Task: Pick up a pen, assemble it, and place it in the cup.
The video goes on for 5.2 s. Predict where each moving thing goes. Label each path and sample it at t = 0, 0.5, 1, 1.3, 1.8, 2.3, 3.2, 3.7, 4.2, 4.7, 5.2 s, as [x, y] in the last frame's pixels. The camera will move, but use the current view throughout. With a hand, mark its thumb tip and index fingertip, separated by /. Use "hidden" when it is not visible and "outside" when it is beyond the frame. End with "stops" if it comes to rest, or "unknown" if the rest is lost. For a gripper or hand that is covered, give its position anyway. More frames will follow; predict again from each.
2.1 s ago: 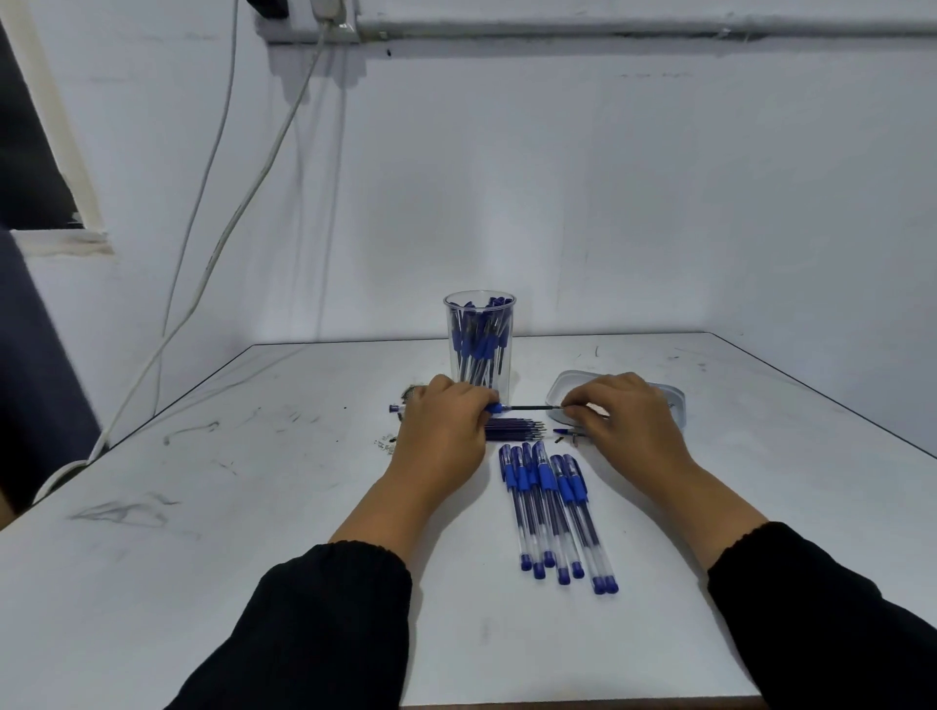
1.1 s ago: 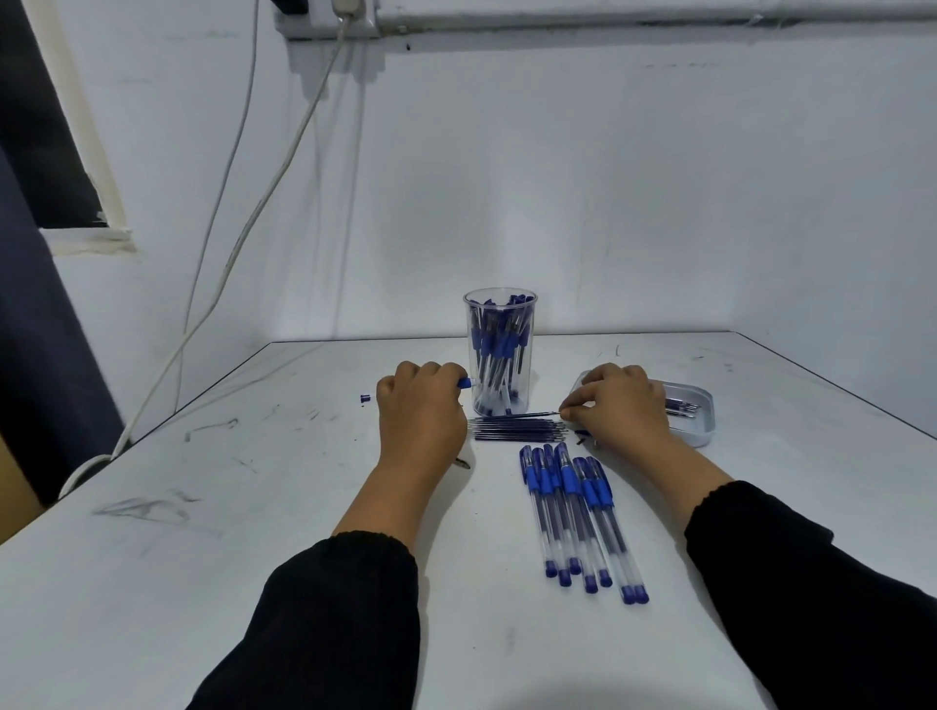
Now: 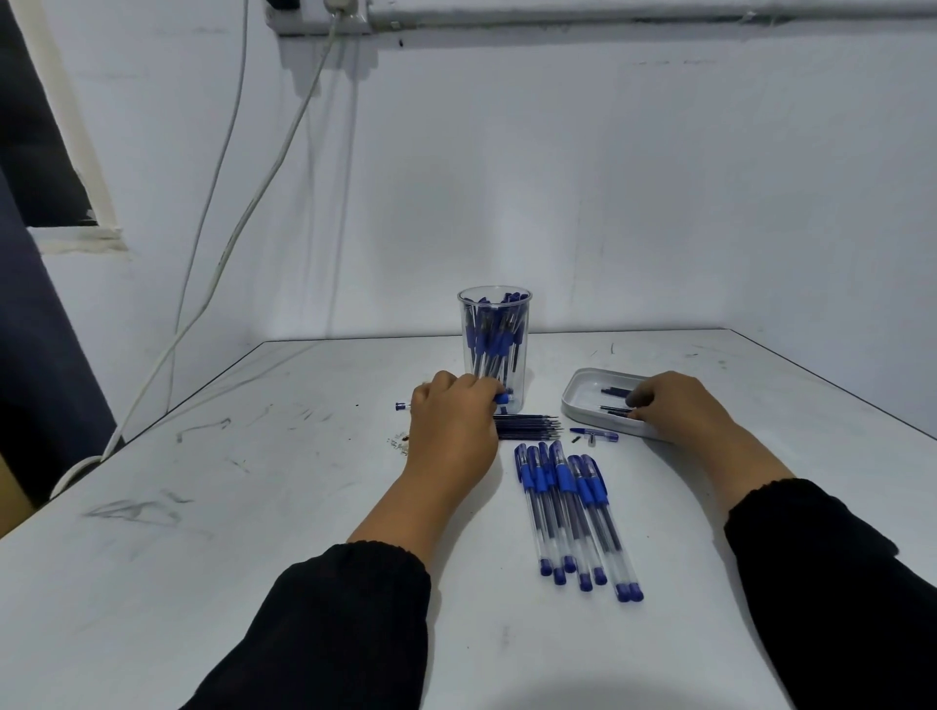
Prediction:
dark ink refill: [641, 395] [641, 395] [644, 397] [595, 379] [573, 395] [574, 391] [572, 390] [571, 396] [571, 393] [566, 393] [536, 395]
left hand: [484, 394]/[500, 379] [487, 394]/[500, 379] [487, 392]/[501, 380] [492, 391]/[506, 376] [490, 390]/[503, 375] [489, 389]/[499, 374] [490, 388]/[499, 373] [493, 390]/[507, 376] [490, 390]/[501, 374] [503, 395]/[514, 381] [489, 388]/[500, 375]
right hand: [631, 414]/[625, 406] [634, 414]/[622, 416] [641, 397]/[627, 381] [612, 380]/[578, 375] [582, 395]/[551, 395] [584, 393]/[555, 392] [585, 393]/[554, 391] [584, 393]/[553, 394] [588, 394]/[555, 393] [570, 394]/[542, 389] [581, 395]/[571, 385]

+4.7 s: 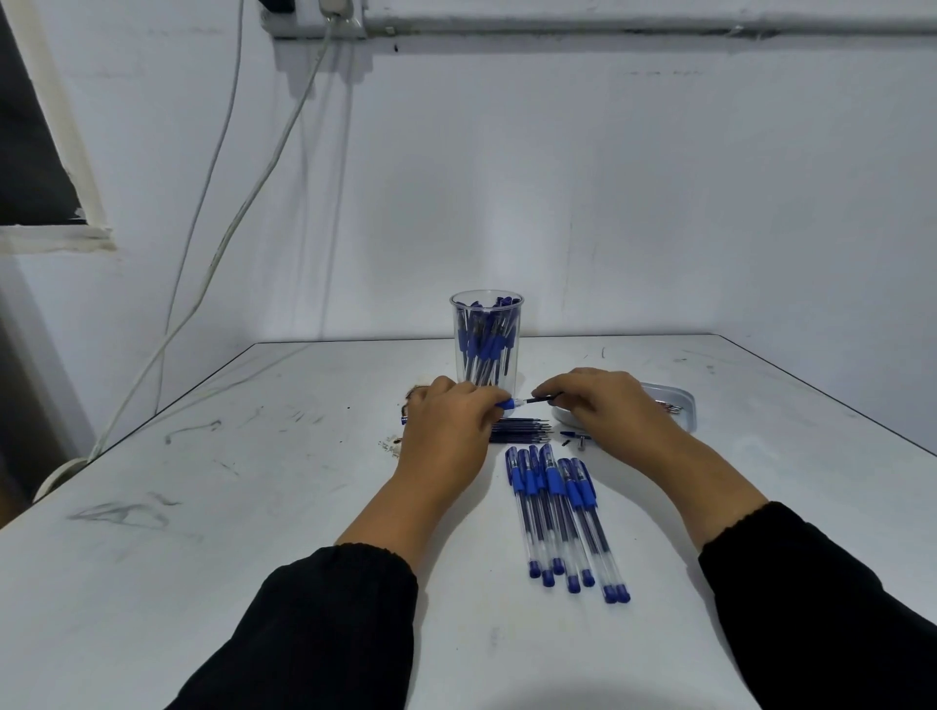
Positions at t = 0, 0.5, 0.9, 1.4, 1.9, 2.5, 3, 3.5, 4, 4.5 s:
dark ink refill: [556, 397] [527, 399] [500, 404] [489, 406] [489, 408] hidden hidden hidden hidden hidden
small metal pen tip: [581, 444] [581, 444] [581, 444] [581, 444] [574, 435] [534, 404] stops
right hand: [560, 398]/[532, 393] [571, 399]/[561, 389] [549, 385]/[543, 409] [571, 413]/[564, 414] [570, 428]/[570, 428] [541, 400]/[534, 396] [538, 374]/[533, 409] [535, 385]/[530, 403] stops

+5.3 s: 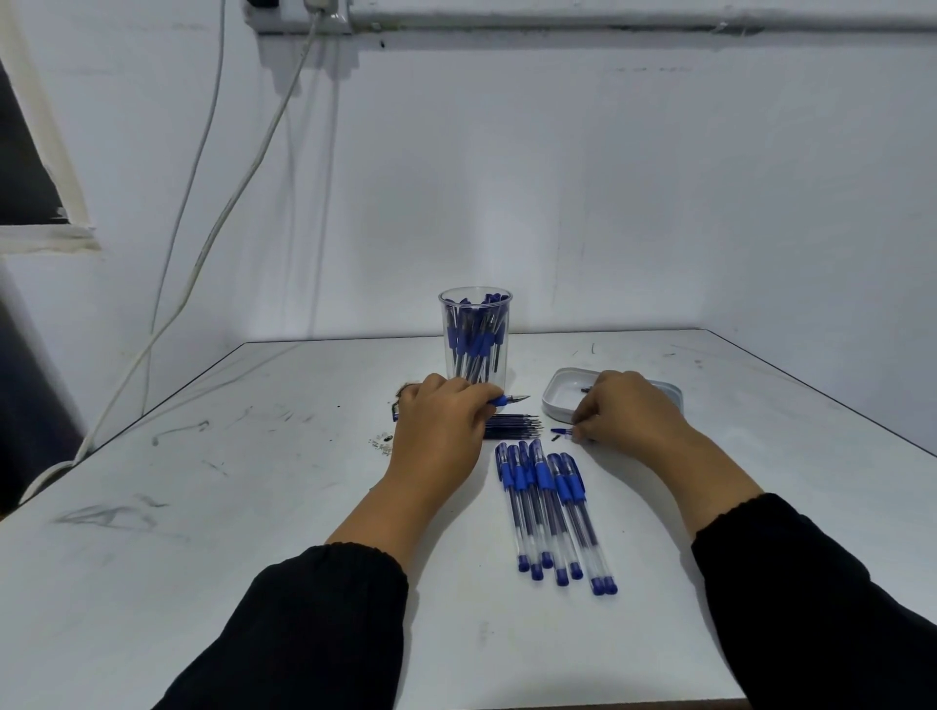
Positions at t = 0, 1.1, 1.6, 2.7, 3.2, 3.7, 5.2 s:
clear pen with blue grip: [458, 405] [458, 404] [463, 406] [476, 371] [523, 236] [480, 344] hidden
clear and blue pen cap: [572, 432] [525, 398] [516, 403] [531, 355] [542, 190] [489, 302] hidden
left hand: [486, 398]/[497, 382] [488, 395]/[498, 378] [493, 391]/[493, 386] [487, 370]/[473, 365] [491, 369]/[435, 319] [481, 365]/[436, 320] [510, 440]/[489, 452]
right hand: [574, 428]/[570, 423] [533, 404]/[526, 392] [525, 411]/[515, 398] [536, 362]/[542, 348] [550, 187]/[545, 171] [486, 282]/[484, 286] [565, 442]/[552, 437]

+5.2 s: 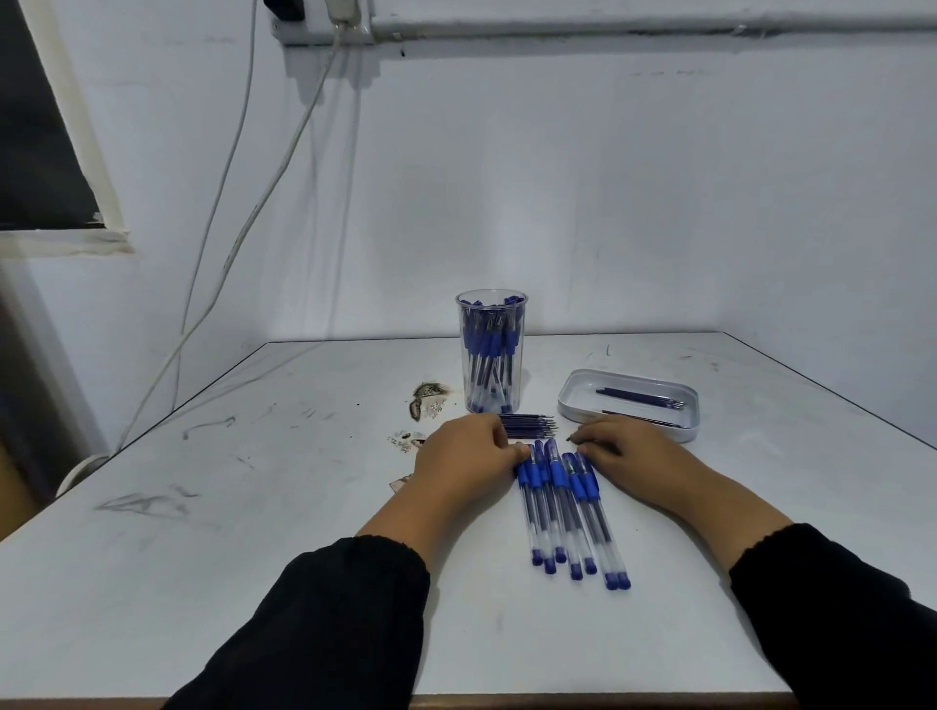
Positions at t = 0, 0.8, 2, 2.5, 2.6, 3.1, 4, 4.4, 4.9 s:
clear pen with blue grip: [527, 504] [511, 502] [475, 444] [479, 438] [479, 439] [460, 428] [490, 422] stops
clear and blue pen cap: [520, 457] hidden [539, 424] [546, 423] [546, 423] [562, 413] hidden hidden hidden
left hand: [526, 439]/[505, 450] [507, 443]/[519, 439] [534, 417]/[533, 419] [550, 421]/[552, 417] [550, 420]/[549, 418] [511, 421]/[516, 392] [522, 413]/[530, 416] stops
right hand: [580, 442]/[567, 437] [579, 443]/[566, 436] [562, 428]/[551, 421] [553, 425]/[543, 421] [552, 426]/[545, 422] [577, 410]/[573, 410] [558, 402]/[561, 435] [545, 422]/[546, 404] [552, 407]/[546, 406]

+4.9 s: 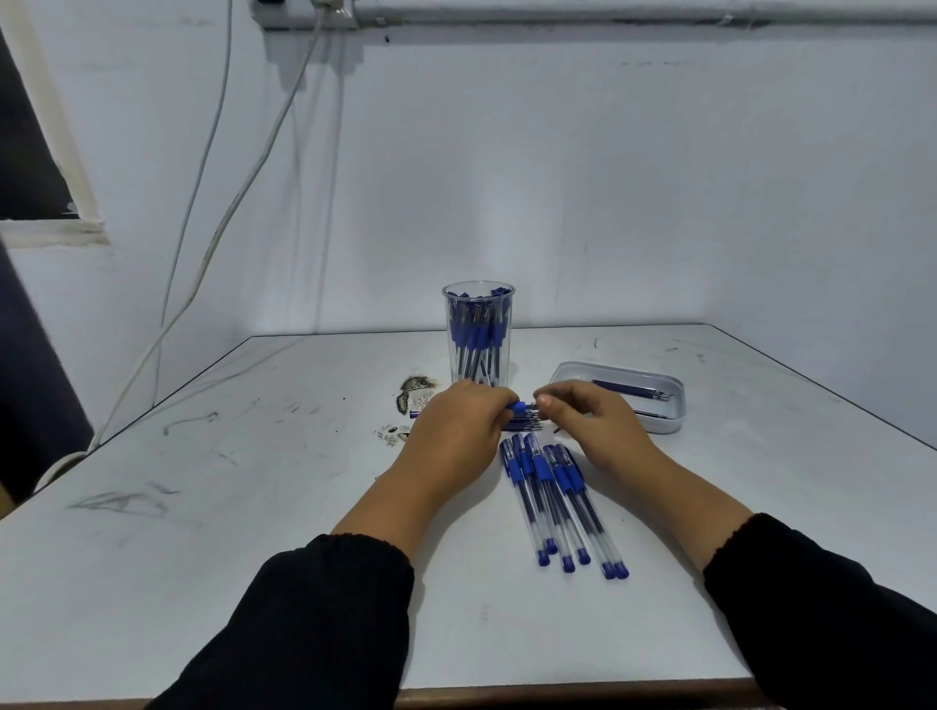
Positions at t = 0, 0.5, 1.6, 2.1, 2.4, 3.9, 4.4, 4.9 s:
clear pen with blue grip: [473, 411] [473, 412] [465, 411] [464, 411] [466, 410] [385, 388] [389, 388] [410, 391]
small metal pen tip: [536, 408] [539, 409] [560, 431] hidden hidden hidden hidden [568, 434]
left hand: [507, 401]/[516, 401] [507, 400]/[517, 398] [496, 397]/[505, 402] [494, 408]/[512, 401] [492, 406]/[511, 400] [399, 376]/[421, 361] [403, 378]/[424, 361] [428, 377]/[449, 367]
right hand: [539, 399]/[533, 398] [541, 398]/[534, 409] [569, 426]/[554, 423] [554, 408]/[547, 400] [552, 407]/[547, 406] [535, 417]/[538, 416] [536, 413]/[540, 410] [584, 383]/[578, 381]

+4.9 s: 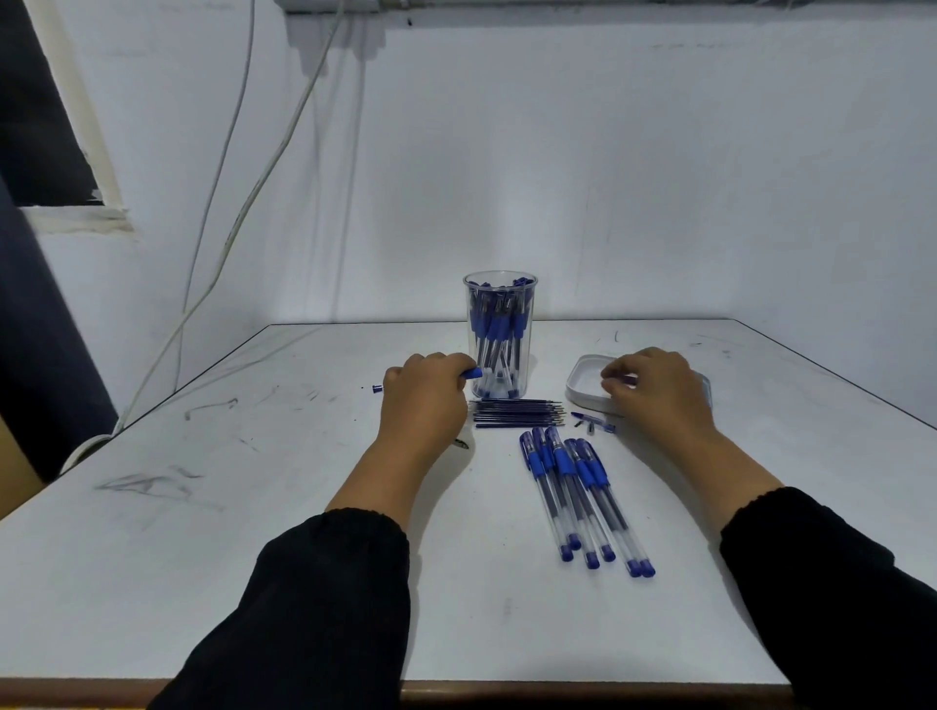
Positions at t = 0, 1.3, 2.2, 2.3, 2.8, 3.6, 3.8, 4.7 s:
clear pen with blue grip: [429, 381] [459, 385] [463, 384] [464, 384] [463, 385] [474, 393] [465, 388] [484, 392]
dark ink refill: hidden [646, 390] [575, 384] [573, 384] [576, 383] [566, 393] [559, 386] [513, 392]
left hand: [448, 367]/[469, 358] [478, 374]/[499, 365] [486, 373]/[505, 359] [486, 373]/[504, 359] [485, 371]/[504, 361] [498, 380]/[519, 371] [491, 374]/[513, 365] [512, 383]/[529, 371]
right hand: [607, 376]/[601, 374] [643, 391]/[632, 390] [588, 388]/[545, 372] [587, 388]/[545, 373] [590, 388]/[548, 376] [562, 387]/[534, 359] [563, 397]/[550, 348] [572, 371]/[562, 385]

